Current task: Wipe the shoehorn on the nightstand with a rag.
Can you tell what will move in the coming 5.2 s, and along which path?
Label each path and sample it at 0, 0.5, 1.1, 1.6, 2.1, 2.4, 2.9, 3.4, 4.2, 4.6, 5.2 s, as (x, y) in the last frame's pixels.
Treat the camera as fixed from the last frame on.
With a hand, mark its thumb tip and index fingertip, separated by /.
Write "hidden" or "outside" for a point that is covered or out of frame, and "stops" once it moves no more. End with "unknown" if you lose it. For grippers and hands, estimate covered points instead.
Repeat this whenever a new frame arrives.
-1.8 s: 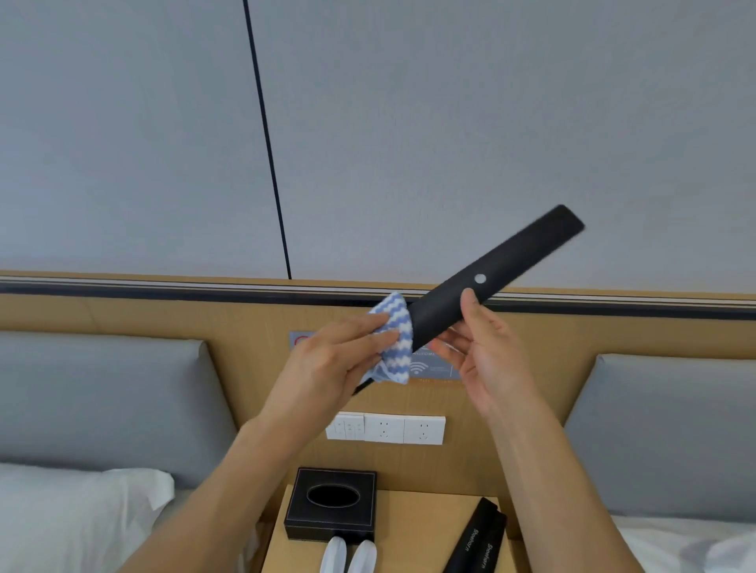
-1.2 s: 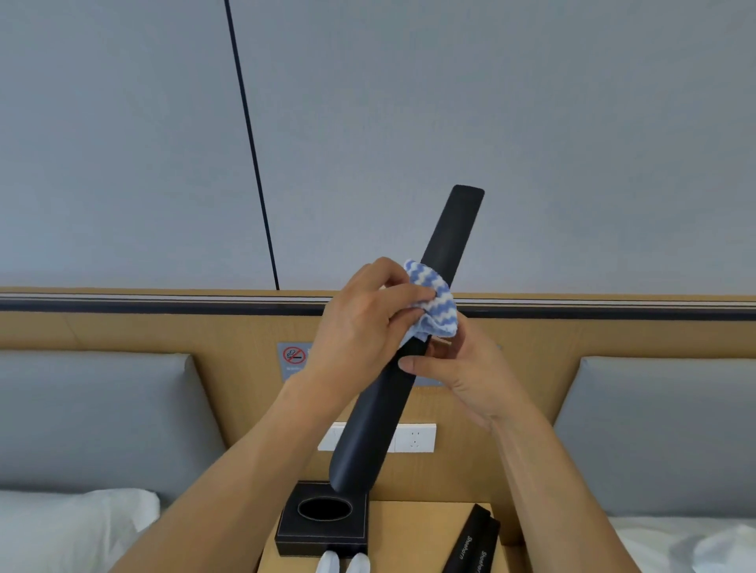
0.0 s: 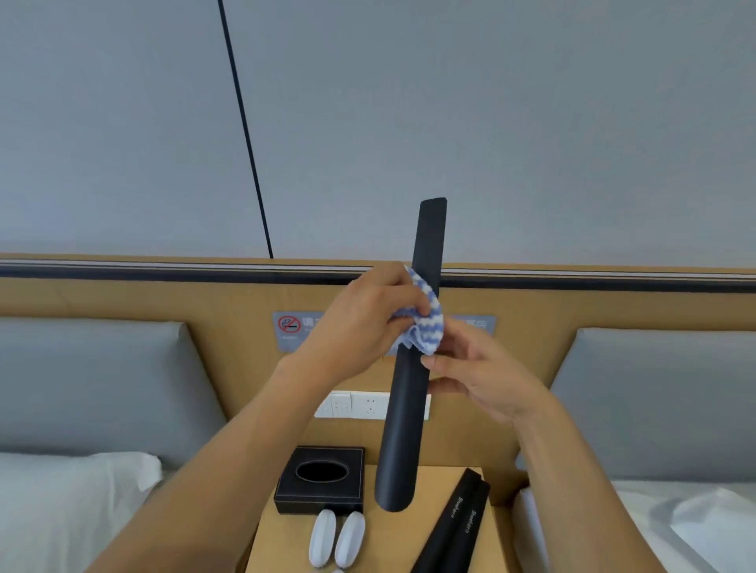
blue and white striped rag: (423, 313) (376, 400) (348, 458) (332, 491) (342, 487) (347, 494) (360, 495) (386, 472) (456, 345) (419, 258) (444, 189)
black shoehorn: (413, 354) (411, 449) (387, 504) (372, 511) (384, 520) stops
black shoehorn: (465, 535) (465, 535) (465, 535) (465, 535) (465, 535) (460, 556) (469, 570) (498, 501) (443, 364) (411, 344) (408, 315)
left hand: (410, 316)/(421, 310) (364, 403)/(373, 396) (341, 457)/(341, 433) (328, 484)/(325, 475) (339, 478)/(338, 470) (344, 485)/(341, 477) (356, 487)/(355, 477) (381, 468)/(383, 455) (437, 351)/(447, 328) (395, 256)/(399, 249) (419, 186)/(429, 174)
right hand: (419, 359)/(406, 326) (418, 474)/(416, 433) (384, 540)/(403, 529) (376, 548)/(394, 533) (434, 546)/(464, 531) (451, 552)/(475, 546) outside (497, 521)/(502, 511) (444, 391)/(439, 346) (413, 367)/(406, 322) (410, 335)/(413, 291)

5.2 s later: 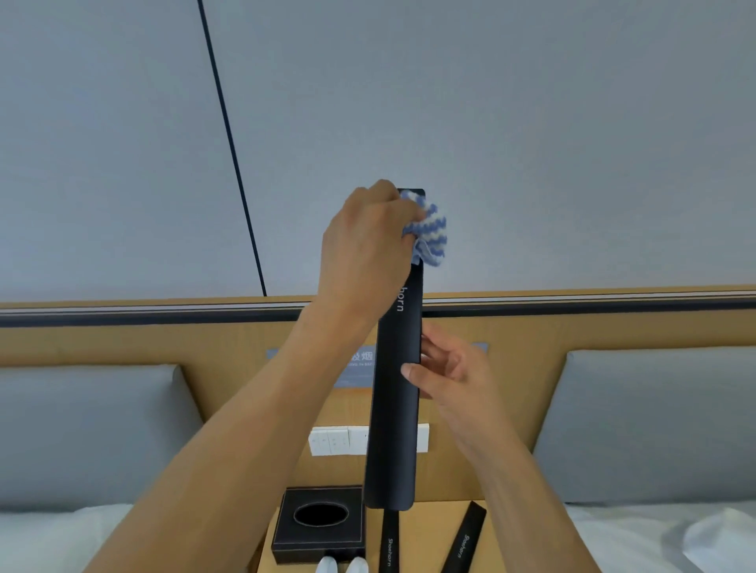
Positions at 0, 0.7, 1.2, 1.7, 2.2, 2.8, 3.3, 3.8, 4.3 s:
blue and white striped rag: (425, 229) (428, 367) (327, 348) (399, 366) (402, 364) (408, 346) (358, 350) (372, 366) (432, 346)
black shoehorn: (398, 348) (440, 352) (444, 342) (432, 348) (456, 361) (430, 358) (471, 354) (455, 336) (406, 379)
left hand: (401, 228)/(411, 217) (418, 380)/(425, 370) (307, 361)/(319, 350) (377, 368)/(394, 356) (382, 365)/(398, 346) (401, 372)/(400, 346) (342, 373)/(353, 341) (360, 383)/(373, 356) (420, 345)/(430, 328)
right hand: (401, 369)/(402, 325) (473, 337)/(445, 329) (483, 335)/(471, 322) (435, 340)/(417, 318) (428, 375)/(430, 350) (440, 364)/(409, 361) (487, 358)/(466, 356) (466, 336)/(444, 334) (395, 395)/(404, 352)

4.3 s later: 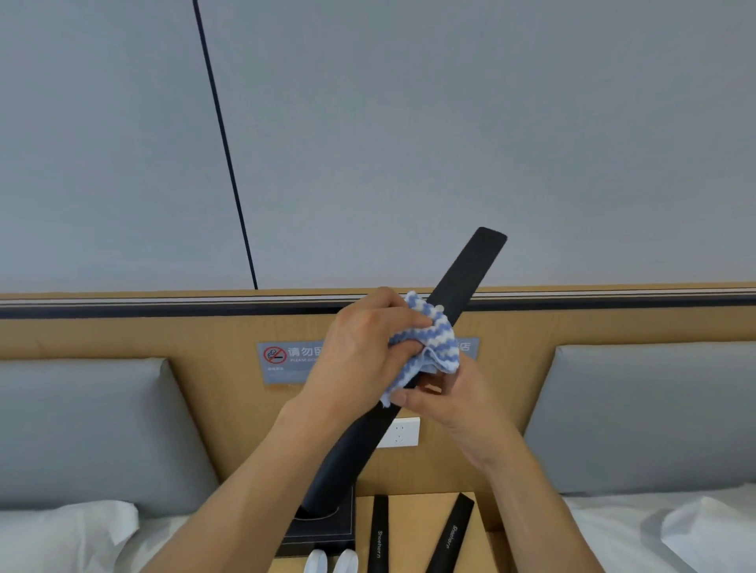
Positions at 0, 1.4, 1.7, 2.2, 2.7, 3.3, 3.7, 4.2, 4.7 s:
blue and white striped rag: (428, 340) (447, 373) (421, 436) (369, 499) (332, 560) (346, 555) (342, 544) (344, 554) (353, 546)
black shoehorn: (402, 372) (453, 422) (464, 468) (431, 527) (392, 555) (401, 549) (408, 555) stops
black shoehorn: (449, 540) (449, 540) (449, 540) (449, 540) (449, 540) (449, 540) (449, 540) (404, 517) (439, 539)
left hand: (415, 339)/(426, 322) (433, 369)/(447, 361) (413, 430)/(423, 420) (357, 500)/(361, 486) (325, 559)/(327, 542) (337, 555)/(341, 540) (330, 543)/(337, 529) (332, 552)/(339, 538) (341, 543)/(348, 530)
right hand: (391, 389)/(399, 346) (440, 444)/(432, 395) (460, 482)/(446, 453) (436, 564)/(440, 554) outside outside (418, 567)/(437, 561) outside outside

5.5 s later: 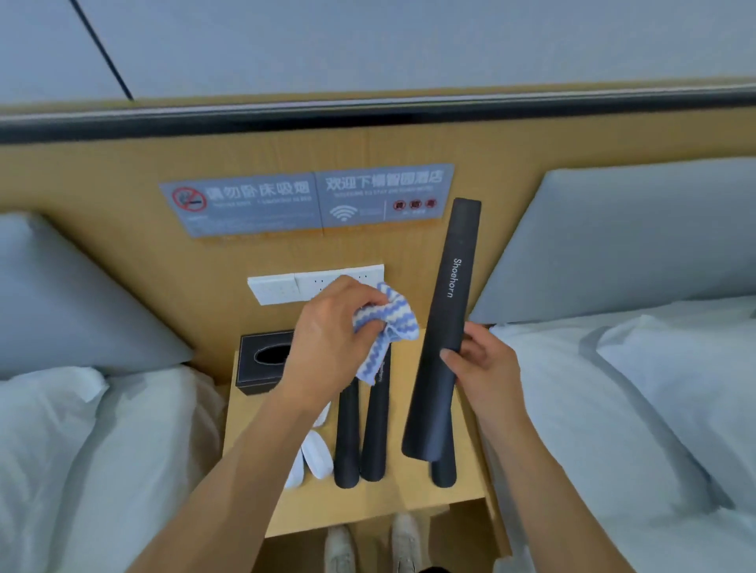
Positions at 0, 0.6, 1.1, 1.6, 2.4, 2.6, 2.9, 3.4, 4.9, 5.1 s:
blue and white striped rag: (385, 324) (420, 164) outside outside (377, 141) (317, 148) (258, 154) (389, 170) (226, 123) (308, 163)
black shoehorn: (443, 331) (429, 175) (319, 170) (375, 23) (470, 61) (454, 77) (450, 80) (458, 80) (420, 80) (406, 64)
left hand: (372, 315)/(381, 302) (406, 164)/(403, 166) outside outside (360, 157)/(372, 141) (306, 171)/(313, 148) (234, 168)/(259, 145) (375, 189)/(397, 129) (197, 144)/(214, 101) (289, 179)/(304, 136)
right hand: (443, 353)/(445, 325) (410, 214)/(415, 164) (353, 234)/(334, 165) (376, 129)/(383, 43) (483, 90)/(463, 90) (489, 107)/(484, 100) (487, 110)/(485, 98) (459, 119)/(427, 85) (463, 135)/(419, 138) (438, 105)/(384, 128)

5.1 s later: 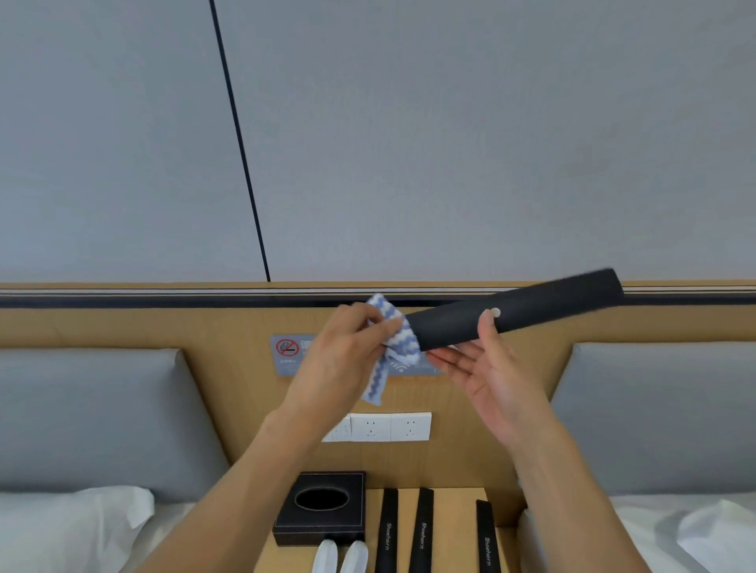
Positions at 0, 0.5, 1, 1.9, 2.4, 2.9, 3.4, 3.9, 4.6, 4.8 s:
blue and white striped rag: (393, 341) (434, 331) (453, 343) (466, 314) (436, 446) (403, 504) (383, 515) (386, 519) (402, 479) (416, 446)
black shoehorn: (470, 319) (420, 374) (441, 373) (461, 389) (503, 508) (446, 488) (423, 485) (457, 554) stops
black shoehorn: (488, 543) (488, 543) (488, 543) (488, 543) (488, 543) (488, 543) (488, 543) (454, 514) (505, 467) (502, 445)
left hand: (379, 351)/(393, 325) (415, 335)/(433, 318) (447, 339)/(464, 330) (447, 309)/(467, 296) (421, 436)/(437, 428) (391, 497)/(394, 482) (371, 512)/(375, 500) (373, 514)/(378, 502) (388, 476)/(395, 460) (401, 442)/(408, 424)
right hand: (482, 315)/(445, 320) (421, 389)/(414, 352) (436, 394)/(427, 360) (451, 399)/(439, 369) (478, 499)/(470, 483) outside outside/(457, 569) outside (488, 526)/(501, 501) (483, 489)/(491, 451)

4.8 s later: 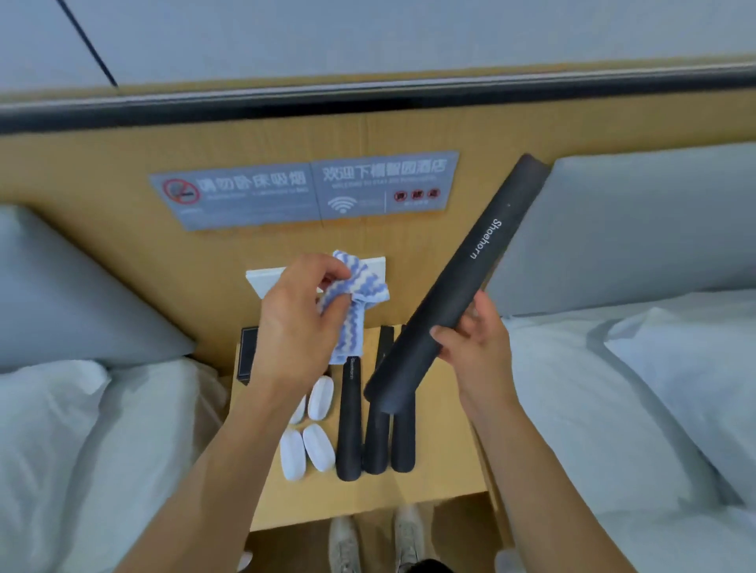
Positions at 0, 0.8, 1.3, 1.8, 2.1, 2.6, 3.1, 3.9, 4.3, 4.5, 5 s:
blue and white striped rag: (354, 295) (330, 203) outside (389, 144) (351, 195) (255, 207) (379, 216) (367, 199) (340, 162) (284, 187) (238, 212)
black shoehorn: (456, 286) (342, 263) (321, 196) (365, 181) (397, 176) (412, 173) (411, 171) (412, 209) (417, 172) (431, 183) (420, 179)
left hand: (336, 293)/(343, 272) (303, 208)/(320, 202) outside (368, 145)/(378, 147) (344, 228)/(353, 218) (234, 239)/(247, 209) (356, 209)/(376, 183) (332, 200)/(352, 174) (361, 211)/(376, 181) (303, 236)/(323, 211) (246, 247)/(262, 229)
right hand: (434, 331)/(445, 292) (345, 298)/(330, 237) (323, 251)/(307, 172) (348, 205)/(358, 132) (424, 148)/(378, 154) (457, 151)/(436, 137) (412, 173)/(382, 136) (422, 199)/(390, 186) (460, 154)/(416, 150) (473, 171)/(446, 156) (481, 155)/(446, 155)

